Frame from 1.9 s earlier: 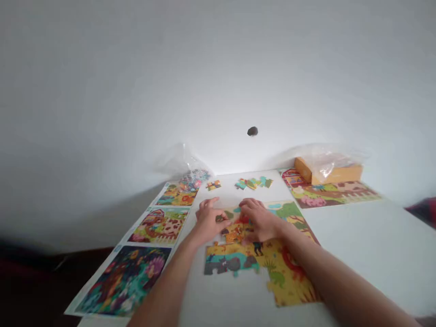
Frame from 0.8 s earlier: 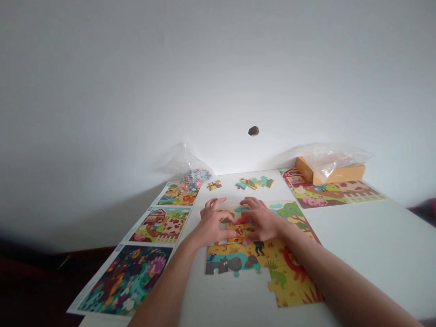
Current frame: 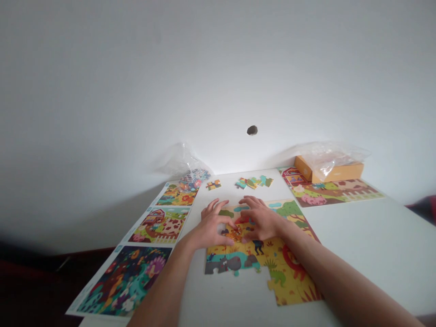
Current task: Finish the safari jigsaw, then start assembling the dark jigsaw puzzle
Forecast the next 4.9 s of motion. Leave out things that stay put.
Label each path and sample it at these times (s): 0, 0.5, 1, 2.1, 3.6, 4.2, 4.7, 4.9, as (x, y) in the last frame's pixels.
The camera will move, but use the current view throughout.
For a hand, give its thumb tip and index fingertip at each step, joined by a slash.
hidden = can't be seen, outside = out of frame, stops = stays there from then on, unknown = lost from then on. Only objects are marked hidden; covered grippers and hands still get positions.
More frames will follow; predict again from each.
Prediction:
orange and yellow edge jigsaw piece: (213, 184) (213, 184) (213, 184) (213, 184) (234, 207) stops
left hand: (234, 245)/(233, 230) (231, 240)/(233, 230) (230, 240)/(233, 231) (219, 204)/(219, 194) (227, 205)/(226, 194) (227, 201)/(228, 196) stops
right hand: (244, 243)/(241, 224) (244, 245)/(241, 224) (242, 232)/(235, 216) (244, 233)/(236, 226) (242, 208)/(239, 199) (240, 216)/(237, 194) stops

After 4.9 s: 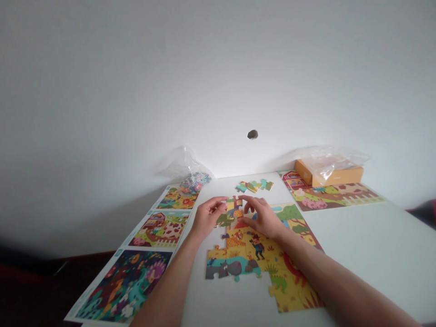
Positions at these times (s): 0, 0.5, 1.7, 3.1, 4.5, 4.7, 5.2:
partly assembled safari jigsaw: (262, 246) (262, 246) (262, 246) (262, 246) (262, 246) (262, 243) (262, 236)
orange and yellow edge jigsaw piece: (234, 207) (233, 212) (218, 237) (217, 239) (218, 240) (218, 237) hidden
left hand: (226, 204)/(227, 200) (228, 210)/(231, 200) (217, 230)/(220, 226) (222, 241)/(225, 229) (229, 247)/(235, 224) (231, 242)/(235, 221) (231, 235)/(234, 217)
right hand: (240, 218)/(239, 198) (237, 225)/(237, 202) (238, 222)/(237, 208) (239, 221)/(237, 209) (256, 231)/(251, 212) (260, 224)/(255, 207) (257, 214)/(255, 197)

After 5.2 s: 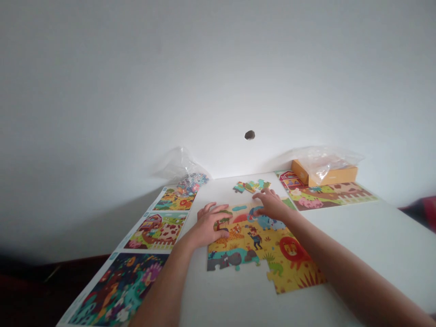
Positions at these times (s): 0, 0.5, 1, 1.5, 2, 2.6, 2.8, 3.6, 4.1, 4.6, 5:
partly assembled safari jigsaw: (260, 236) (255, 228) (256, 228) (256, 228) (256, 228) (256, 228) (256, 228) (253, 226) stops
green and yellow jigsaw piece: (251, 186) (251, 186) (251, 186) (254, 187) (267, 178) (248, 190) (250, 198) (246, 224) (243, 227) (245, 238) (248, 255)
left hand: (228, 236)/(232, 218) (225, 224)/(230, 214) (225, 224)/(230, 214) (233, 239)/(232, 215) (233, 238)/(232, 215) (233, 238)/(233, 215) (233, 238)/(233, 214) (228, 230)/(232, 210) (236, 238)/(240, 215) (239, 255)/(239, 230) (243, 266)/(243, 243)
right hand: (254, 215)/(253, 197) (250, 198)/(251, 187) (252, 194)/(253, 192) (259, 190)/(258, 184) (271, 179)/(275, 178) (257, 188)/(255, 187) (255, 190)/(253, 190) (253, 212)/(248, 215) (249, 216)/(244, 218) (249, 224)/(243, 222) (247, 217)/(244, 217)

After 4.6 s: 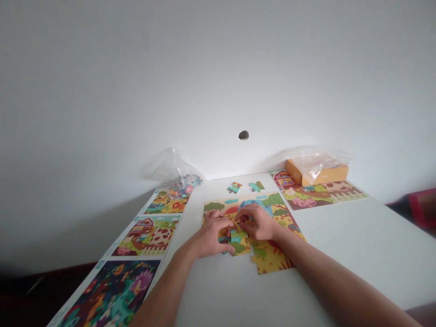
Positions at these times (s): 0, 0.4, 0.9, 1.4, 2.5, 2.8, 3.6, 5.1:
green and yellow jigsaw piece: (240, 241) (242, 257) (249, 262) stops
left hand: (233, 258)/(234, 232) (238, 269)/(238, 245) (243, 275)/(241, 248) (243, 275)/(241, 248) (242, 275)/(241, 248) (243, 276)/(249, 245) (244, 275)/(250, 250) (228, 225)/(232, 215)
right hand: (244, 225)/(237, 224) (242, 219)/(239, 219) (243, 218)/(238, 218) (244, 218)/(239, 218) (243, 218)/(238, 217) (244, 218)/(238, 216) (244, 218)/(238, 217) (257, 200)/(258, 193)

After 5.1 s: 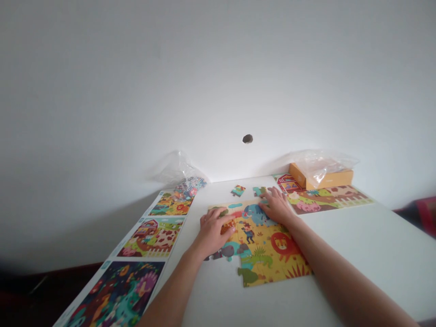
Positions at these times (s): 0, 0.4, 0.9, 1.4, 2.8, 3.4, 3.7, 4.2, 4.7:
teal and green jigsaw piece: (260, 192) (260, 192) (258, 191) (262, 188) (240, 219) (233, 212) (233, 211) (237, 213) (237, 212)
left hand: (231, 228)/(236, 218) (231, 226)/(234, 218) (231, 227)/(235, 219) (231, 226)/(235, 219) (232, 228)/(234, 209) (226, 222)/(229, 206) (224, 218)/(230, 206) (225, 215)/(229, 204) (225, 213)/(227, 211)
right hand: (260, 203)/(261, 196) (261, 200)/(260, 194) (261, 195)/(259, 192) (264, 193)/(262, 182) (242, 223)/(238, 214) (245, 231)/(239, 208) (244, 226)/(238, 201) (242, 225)/(238, 205) (241, 221)/(240, 202)

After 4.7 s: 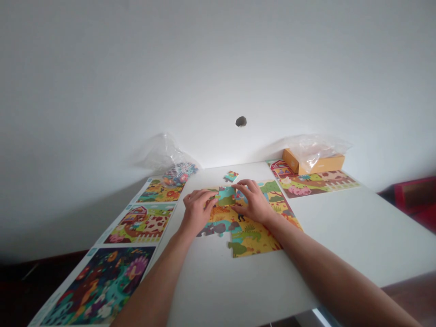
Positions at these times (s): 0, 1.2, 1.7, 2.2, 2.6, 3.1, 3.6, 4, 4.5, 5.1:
teal and green jigsaw piece: (227, 196) (220, 226) (219, 242) (218, 243) (221, 243) (216, 246) (206, 250) (207, 249) (207, 249) (215, 248)
left hand: (216, 198)/(219, 196) (213, 198)/(218, 202) (213, 203)/(216, 210) (211, 203)/(217, 206) (211, 208)/(220, 200) (213, 207)/(219, 202) (211, 209)/(219, 202) (209, 215)/(217, 203) (205, 231)/(219, 205) (210, 225)/(219, 205)
right hand: (233, 206)/(232, 187) (229, 242)/(227, 216) (229, 261)/(225, 229) (230, 261)/(224, 231) (233, 260)/(225, 233) (226, 265)/(220, 234) (214, 272)/(211, 234) (215, 271)/(213, 235) (216, 271)/(210, 234) (225, 269)/(218, 235)

